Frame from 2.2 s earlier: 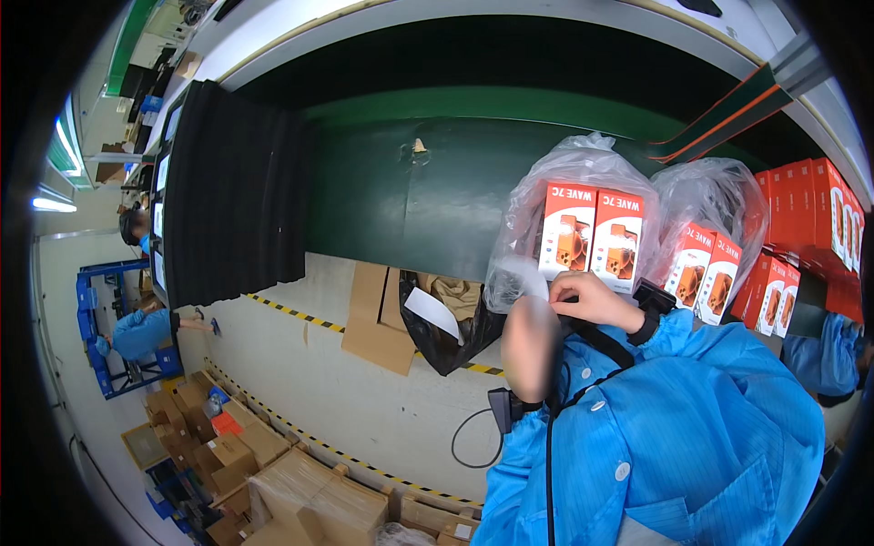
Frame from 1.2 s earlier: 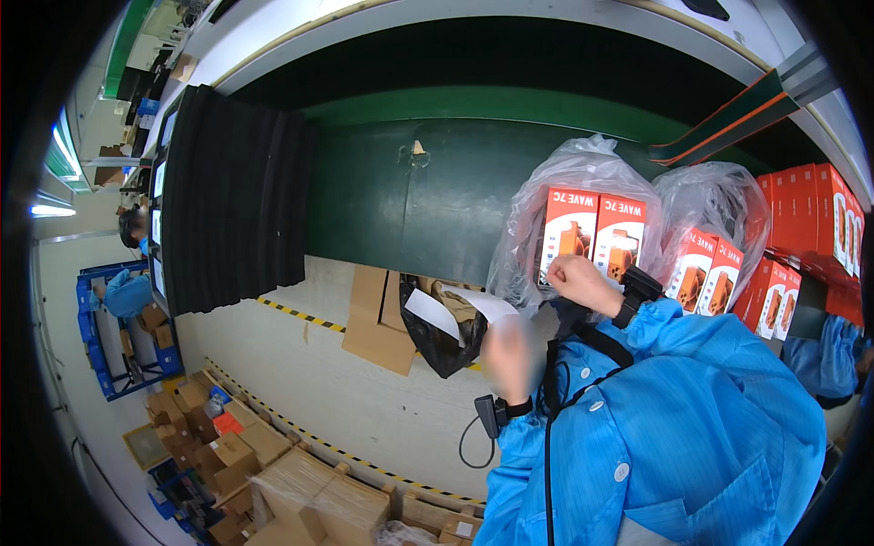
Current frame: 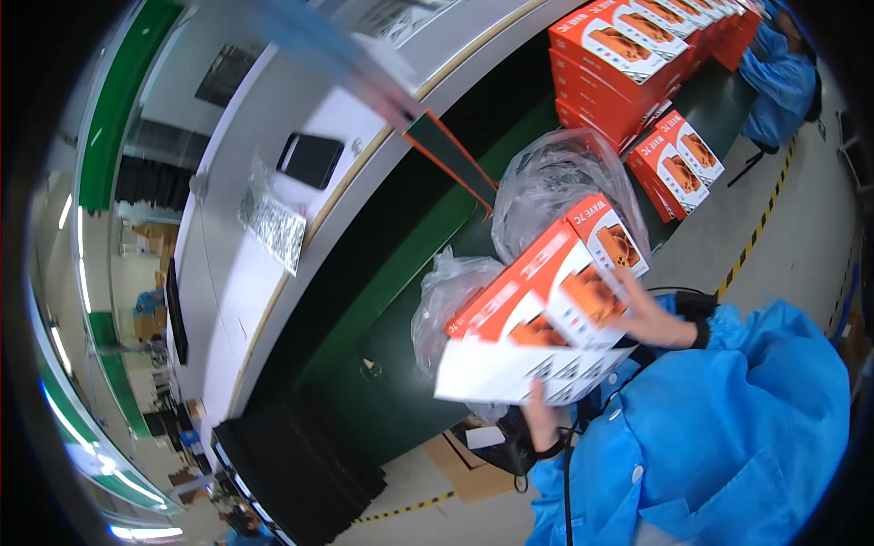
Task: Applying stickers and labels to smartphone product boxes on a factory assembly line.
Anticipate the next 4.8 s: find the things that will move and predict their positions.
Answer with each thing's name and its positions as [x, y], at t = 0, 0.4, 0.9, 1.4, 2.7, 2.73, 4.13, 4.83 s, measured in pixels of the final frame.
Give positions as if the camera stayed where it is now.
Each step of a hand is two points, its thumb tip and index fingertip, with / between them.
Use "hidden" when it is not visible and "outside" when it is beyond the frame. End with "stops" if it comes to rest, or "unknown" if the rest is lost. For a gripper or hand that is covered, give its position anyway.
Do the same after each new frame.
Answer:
white sheet of triangular stickers: [526, 373] [562, 317] [628, 278] [675, 213] [605, 336] [602, 338] [570, 332] [600, 321]
pair of orange phone boxes: [539, 303] [578, 258] [652, 202] [687, 146] [693, 142] stops
left hand: [527, 382]/[527, 366] [559, 318]/[556, 313] [641, 285]/[630, 275] [676, 212]/[658, 206] [576, 334]/[570, 333] [570, 341]/[565, 340] [566, 343]/[559, 345] [598, 322]/[592, 317]
right hand: [604, 326]/[596, 278] [621, 273]/[621, 249] [706, 192]/[684, 160] [718, 148]/[715, 122] [613, 278]/[613, 275] [609, 276]/[610, 274] [608, 280]/[609, 268] [606, 312]/[598, 305]

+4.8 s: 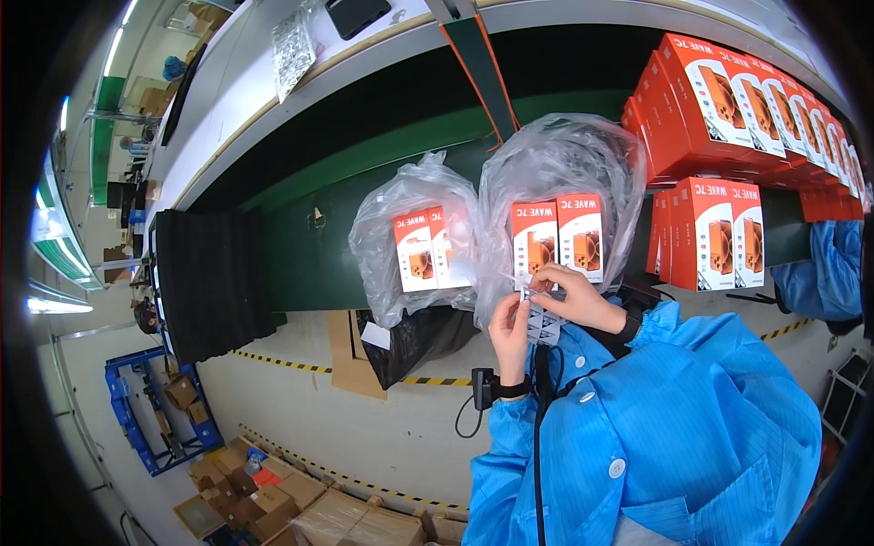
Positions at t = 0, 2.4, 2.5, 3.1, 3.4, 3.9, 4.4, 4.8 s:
white sheet of triangular stickers: [527, 303] [438, 305] [434, 305] [402, 304] [402, 303] [401, 300] [407, 300] [384, 320]
left hand: [525, 303]/[524, 295] [456, 322]/[452, 322] [452, 322]/[449, 322] [412, 316]/[408, 318] [411, 316]/[407, 318] [412, 317]/[409, 318] stops
right hand: [537, 300]/[535, 288] [472, 322]/[472, 310] [468, 322]/[468, 311] [451, 291]/[456, 286] [460, 281]/[464, 279] [459, 279]/[463, 271] [421, 294]/[426, 285] [414, 317]/[412, 308]

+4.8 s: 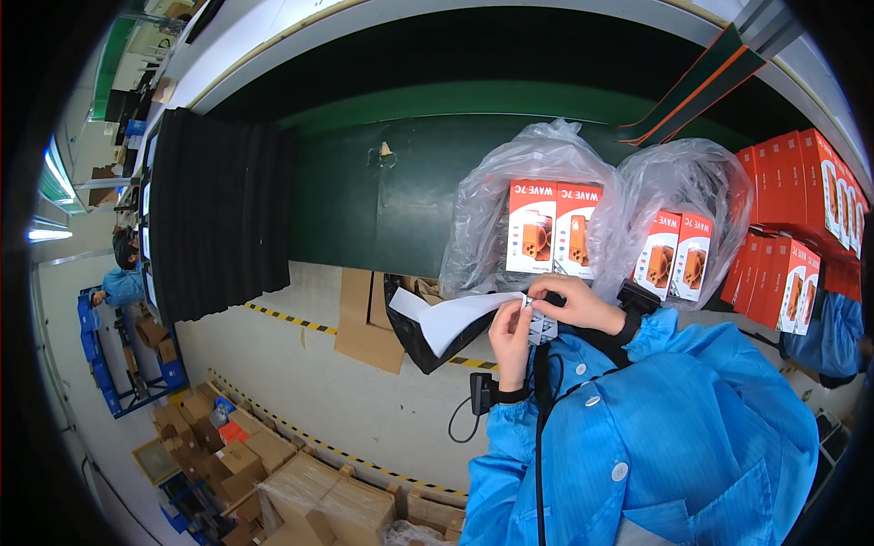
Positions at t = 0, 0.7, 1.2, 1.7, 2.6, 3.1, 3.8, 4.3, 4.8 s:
white sheet of triangular stickers: [489, 304] [460, 275] [462, 276] [495, 287] [456, 259] [632, 272] [620, 260] [671, 277] [785, 299]
orange WAVE 7C phone box: [531, 227] [531, 227] [531, 227] [531, 227] [503, 245] [660, 235] [630, 223] [684, 235] [780, 242]
orange WAVE 7C phone box: [576, 229] [576, 229] [576, 229] [577, 228] [660, 297] [710, 259] [703, 262] [810, 358] [839, 330]
orange WAVE 7C phone box: [658, 254] [658, 254] [658, 254] [658, 254] [658, 254] hidden hidden [720, 284] hidden
orange WAVE 7C phone box: [692, 257] [692, 257] [692, 257] [692, 257] [692, 257] hidden hidden [765, 346] [820, 287]
left hand: [530, 309]/[528, 304] [487, 304]/[480, 299] [486, 304]/[478, 298] [494, 286]/[499, 285] [446, 265]/[461, 255] [632, 272]/[628, 267] [614, 256]/[613, 248] [681, 263]/[678, 218] [787, 302]/[777, 289]
right hand: [536, 307]/[534, 296] [521, 271]/[525, 269] [520, 267]/[525, 265] [570, 264]/[579, 244] [668, 312]/[644, 273] [700, 288]/[706, 256] [700, 277]/[684, 265] [797, 367]/[789, 333] [828, 344]/[823, 313]

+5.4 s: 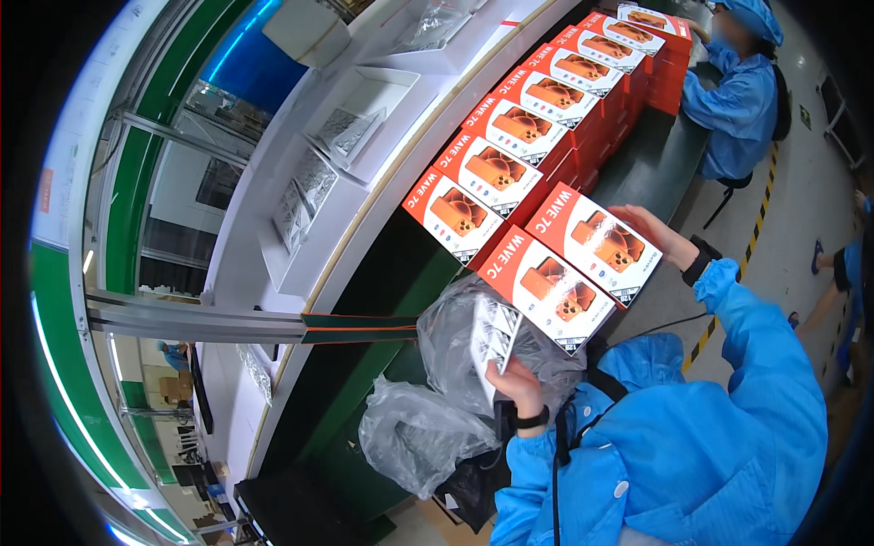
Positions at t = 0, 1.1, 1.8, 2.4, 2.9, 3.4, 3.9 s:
white sheet of triangular stickers: [493, 341] [509, 373] hidden hidden hidden hidden [478, 428]
orange WAVE 7C phone box: [549, 289] [524, 326] [424, 340] [402, 312] [396, 313] [383, 310] [383, 310]
orange WAVE 7C phone box: [597, 244] [561, 296] [442, 314] [426, 270] [424, 270] [413, 269] [413, 269]
stack of orange phone boxes: [568, 273] [552, 309] [452, 324] [440, 297] [430, 298] stops
left hand: [488, 358]/[489, 336] [523, 365]/[536, 356] [449, 396]/[458, 387] [443, 366]/[452, 359] [442, 359]/[452, 352] [429, 348]/[437, 334] [483, 442]/[483, 430]

